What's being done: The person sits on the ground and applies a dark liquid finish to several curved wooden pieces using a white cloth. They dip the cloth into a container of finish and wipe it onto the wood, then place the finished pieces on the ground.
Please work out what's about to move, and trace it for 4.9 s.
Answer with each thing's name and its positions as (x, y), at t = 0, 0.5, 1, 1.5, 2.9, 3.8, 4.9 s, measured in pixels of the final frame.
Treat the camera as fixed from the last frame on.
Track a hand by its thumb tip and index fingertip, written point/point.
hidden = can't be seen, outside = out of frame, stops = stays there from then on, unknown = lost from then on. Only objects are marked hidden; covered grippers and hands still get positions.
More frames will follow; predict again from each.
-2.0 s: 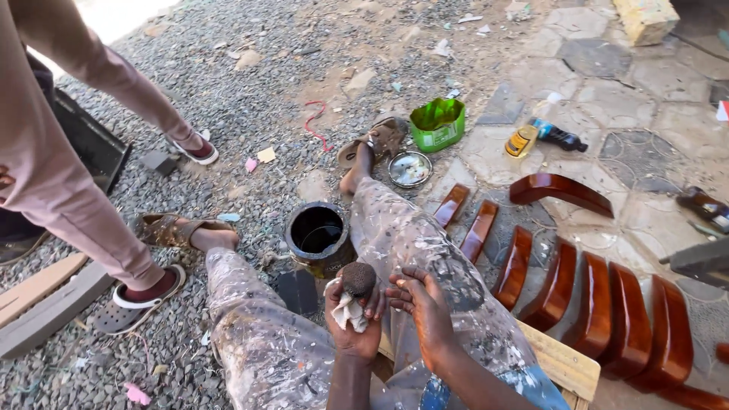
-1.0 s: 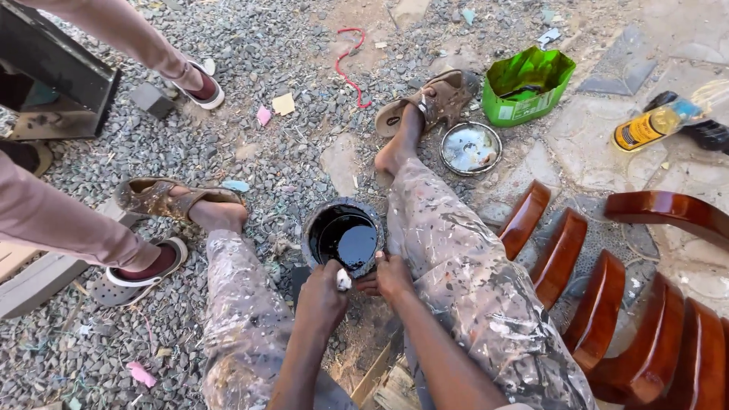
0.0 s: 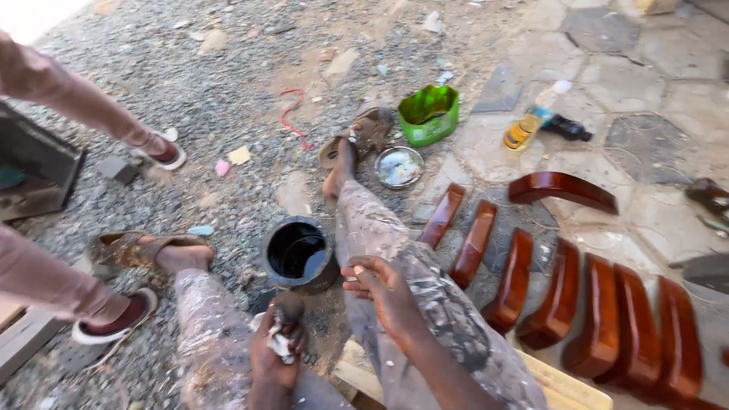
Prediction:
white cloth pad with dark stained end: (280, 328) (471, 308) (484, 315) (486, 313) (489, 316) (483, 321) (497, 318)
curved glossy red-brown wooden piece: (599, 317) (599, 317) (599, 317) (599, 317) (599, 317) (593, 309) (635, 335)
left hand: (269, 308)/(281, 316) (479, 287)/(483, 267) (497, 303)/(502, 287) (501, 300)/(505, 285) (506, 307)/(508, 289) (497, 304)/(502, 291) (511, 305)/(515, 286)
right hand: (361, 273)/(352, 263) (558, 302)/(541, 293) (638, 298)/(611, 287) (629, 309)/(606, 299) (628, 299)/(607, 287) (598, 309)/(610, 322) (650, 329)/(627, 348)

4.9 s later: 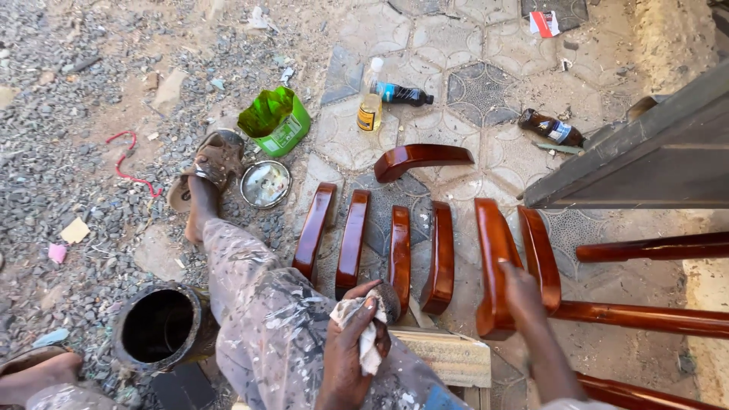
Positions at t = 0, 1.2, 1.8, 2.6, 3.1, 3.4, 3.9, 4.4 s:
white cloth pad with dark stained end: (366, 321) (189, 318) (195, 316) (149, 369) outside outside outside outside
curved glossy red-brown wooden piece: (497, 269) (228, 259) (219, 266) (206, 278) outside outside outside outside
left hand: (373, 304)/(376, 280) (183, 328)/(182, 314) (193, 319)/(190, 322) (141, 353)/(165, 352) outside outside outside outside
right hand: (505, 259)/(496, 281) (247, 242)/(232, 244) (236, 247)/(223, 253) (219, 251)/(201, 259) outside outside outside outside

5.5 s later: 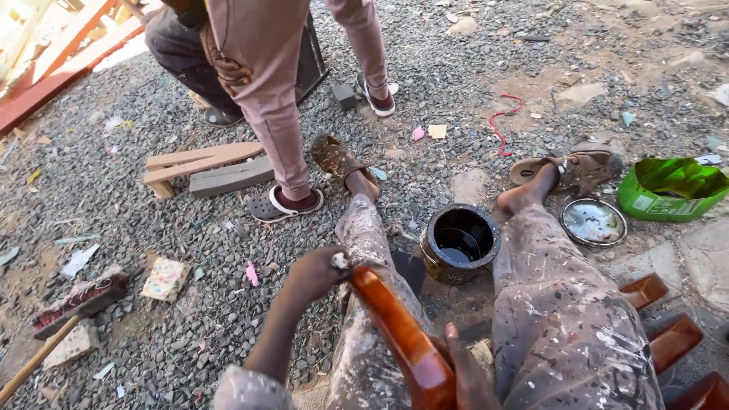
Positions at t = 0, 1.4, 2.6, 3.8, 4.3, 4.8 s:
white cloth pad with dark stained end: (341, 264) (341, 277) (346, 270) (423, 380) (393, 313) (374, 271)
curved glossy red-brown wooden piece: (403, 339) (396, 343) (428, 330) (367, 310) (363, 361) (384, 363)
left hand: (347, 272)/(351, 262) (350, 278)/(348, 280) (349, 275)/(356, 264) (409, 368)/(423, 353) (364, 284)/(368, 281) (366, 272)/(376, 260)
right hand: (455, 334)/(420, 338) (443, 349)/(432, 316) (496, 308)/(444, 320) (565, 168)/(559, 167) (556, 164)/(555, 166) outside/(407, 372)

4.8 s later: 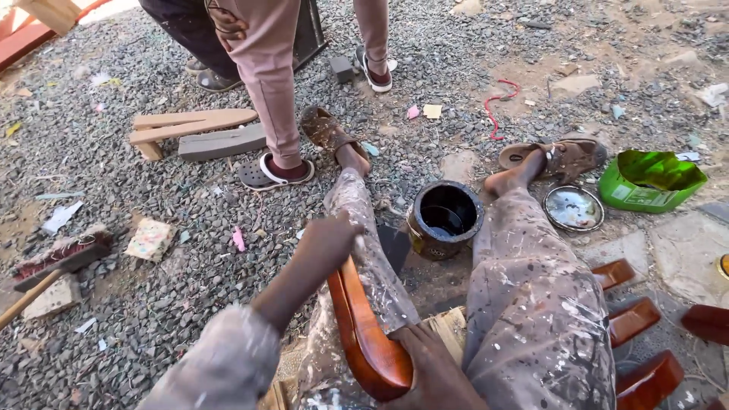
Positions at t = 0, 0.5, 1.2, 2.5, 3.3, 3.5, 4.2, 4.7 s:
white cloth pad with dark stained end: (358, 244) (401, 379) (365, 347) (464, 388) (461, 305) (463, 307) (422, 356) (395, 254)
curved glossy red-brown wooden piece: (364, 330) (365, 295) (386, 298) (479, 293) (487, 311) (480, 308) (485, 300) (534, 202)
left hand: (349, 244)/(360, 232) (384, 372)/(395, 349) (378, 349)/(375, 332) (468, 409)/(484, 396) (478, 319)/(492, 294) (470, 328)/(486, 314) (444, 361)/(449, 353) (410, 255)/(399, 236)
right hand: outside/(387, 339) (391, 394)/(390, 332) (409, 386)/(398, 323) (569, 314)/(501, 280) (566, 334)/(507, 295) (548, 341)/(506, 333) (487, 338)/(483, 293) (526, 232)/(532, 188)

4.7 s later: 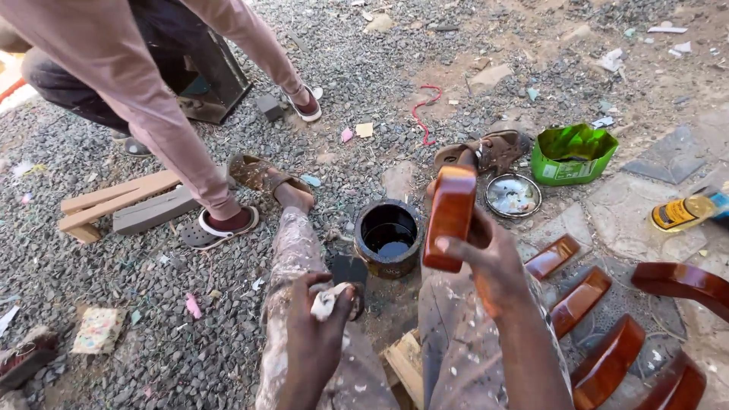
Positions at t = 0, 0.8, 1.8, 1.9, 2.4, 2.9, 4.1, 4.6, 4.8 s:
white cloth pad with dark stained end: (335, 302) (387, 237) (390, 282) (393, 280) (427, 353) (393, 311) outside (388, 353) (355, 322)
curved glossy red-brown wooden piece: (450, 219) (489, 179) (470, 266) (467, 272) (463, 311) (449, 333) (444, 325) (458, 328) (460, 328)
left hand: (350, 298)/(336, 281) (385, 246)/(380, 246) (403, 272)/(402, 259) (413, 274)/(408, 254) (436, 383)/(445, 356) (407, 334)/(404, 317) outside (405, 362)/(406, 338) (369, 328)/(371, 314)
right hand: (445, 252)/(449, 203) (515, 191)/(539, 179) (482, 229)/(473, 228) (476, 243)/(470, 231) (474, 265)/(454, 264) (465, 283)/(442, 285) (477, 277)/(455, 267) (505, 289)/(478, 270) (519, 294)/(492, 278)

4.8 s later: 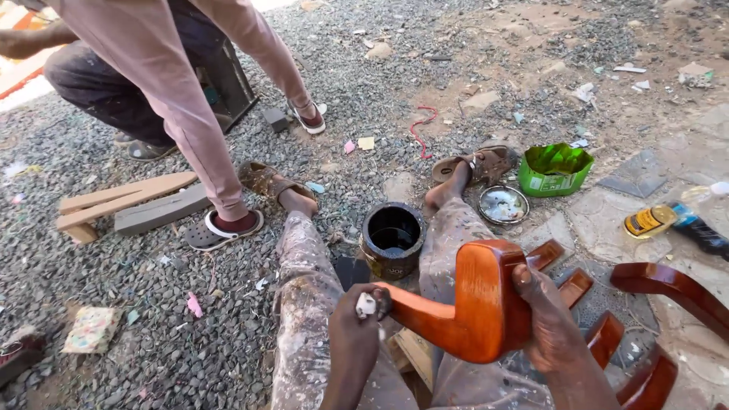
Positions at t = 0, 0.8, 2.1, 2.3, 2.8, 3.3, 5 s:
white cloth pad with dark stained end: (370, 304) (391, 279) (389, 338) (371, 305) (344, 313) (388, 367) outside
curved glossy red-brown wooden piece: (469, 307) (430, 300) (436, 281) (419, 283) (430, 266) (460, 280) (428, 330)
left hand: (383, 310)/(386, 298) (411, 276)/(409, 280) (385, 337)/(408, 322) (384, 311)/(380, 310) (359, 316)/(357, 312) (401, 351)/(404, 353) outside/(499, 385)
right hand: (524, 273)/(497, 265) (442, 365)/(441, 290) (405, 367)/(417, 296) (401, 384)/(416, 289) (412, 349)/(447, 267) (527, 267)/(507, 259) (548, 406)/(462, 380)

